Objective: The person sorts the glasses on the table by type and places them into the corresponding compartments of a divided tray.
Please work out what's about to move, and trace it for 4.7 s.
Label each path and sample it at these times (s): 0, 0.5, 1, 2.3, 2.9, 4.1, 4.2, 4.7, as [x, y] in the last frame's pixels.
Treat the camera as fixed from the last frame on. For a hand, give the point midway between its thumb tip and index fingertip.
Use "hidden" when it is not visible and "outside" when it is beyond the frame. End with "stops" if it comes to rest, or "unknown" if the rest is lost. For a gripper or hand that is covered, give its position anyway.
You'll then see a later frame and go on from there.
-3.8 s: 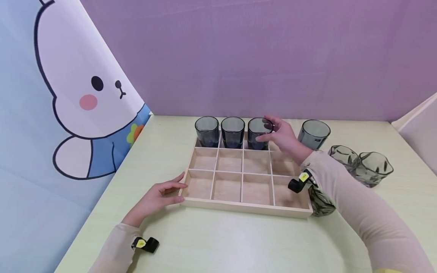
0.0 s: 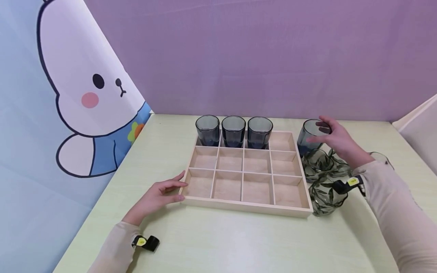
tall blue-gray glass: [312, 138] [312, 138] [313, 137] [310, 123] [296, 126] [285, 132] stops
right hand: [312, 126] [311, 126] [312, 126] [312, 111] [296, 115] [284, 122] stops

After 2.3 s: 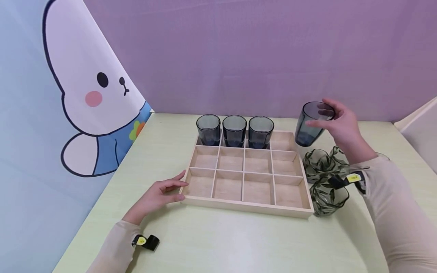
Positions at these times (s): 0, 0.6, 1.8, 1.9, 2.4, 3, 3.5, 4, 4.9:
tall blue-gray glass: [313, 124] [298, 126] [287, 132] stops
right hand: [314, 111] [297, 114] [285, 122] [285, 123] [285, 125] [287, 124] [301, 126] [315, 137] [334, 170]

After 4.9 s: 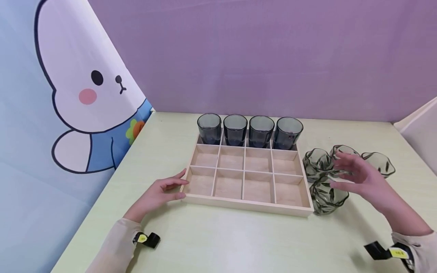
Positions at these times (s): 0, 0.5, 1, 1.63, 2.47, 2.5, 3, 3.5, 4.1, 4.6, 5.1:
short faceted green glass: [328, 196] [329, 195] [329, 195] [330, 194] [332, 185] [331, 185] [320, 175] [297, 167] [268, 163] [249, 161] [230, 159]
right hand: [333, 169] [330, 189] [325, 191] [327, 192] [332, 183] [331, 182] [319, 174] [295, 164] [267, 160] [246, 159] [228, 156]

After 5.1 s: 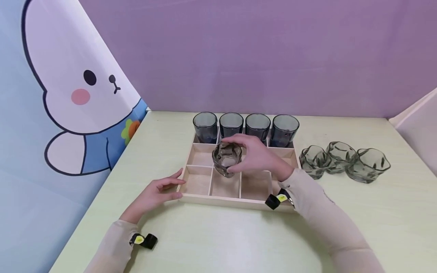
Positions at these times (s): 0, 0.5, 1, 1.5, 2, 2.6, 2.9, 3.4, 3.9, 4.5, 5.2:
short faceted green glass: [227, 159] [215, 153] [207, 148] [201, 147] [201, 152] stops
right hand: [224, 155] [212, 148] [202, 142] [196, 143] [197, 151] [197, 151] [198, 150] [213, 148] [230, 152] [249, 160] [277, 161]

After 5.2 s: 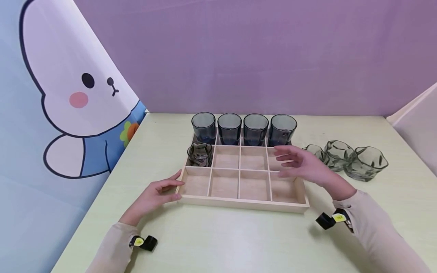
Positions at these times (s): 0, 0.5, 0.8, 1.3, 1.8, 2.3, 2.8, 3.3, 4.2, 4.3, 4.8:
short faceted green glass: [366, 164] [366, 164] [366, 164] [366, 164] [366, 164] [365, 164] [365, 163] [368, 164] [379, 150] [377, 149] [363, 147]
right hand: [275, 161] [302, 154] [321, 150] [349, 147] [372, 143] [366, 153] [365, 155] [367, 153] [381, 139] [380, 139] [365, 137]

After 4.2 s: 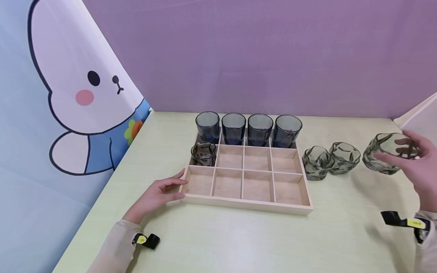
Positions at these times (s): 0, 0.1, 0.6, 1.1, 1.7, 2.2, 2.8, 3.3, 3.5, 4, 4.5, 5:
short faceted green glass: [389, 153] [386, 152] [372, 150] [350, 149] [325, 149] [308, 150] [282, 152] [265, 152] [258, 152] [245, 152] [237, 149] [232, 149]
right hand: [389, 142] [387, 141] [372, 139] [348, 137] [323, 140] [302, 143] [275, 149] [259, 150] [252, 149] [240, 148] [231, 144] [227, 144]

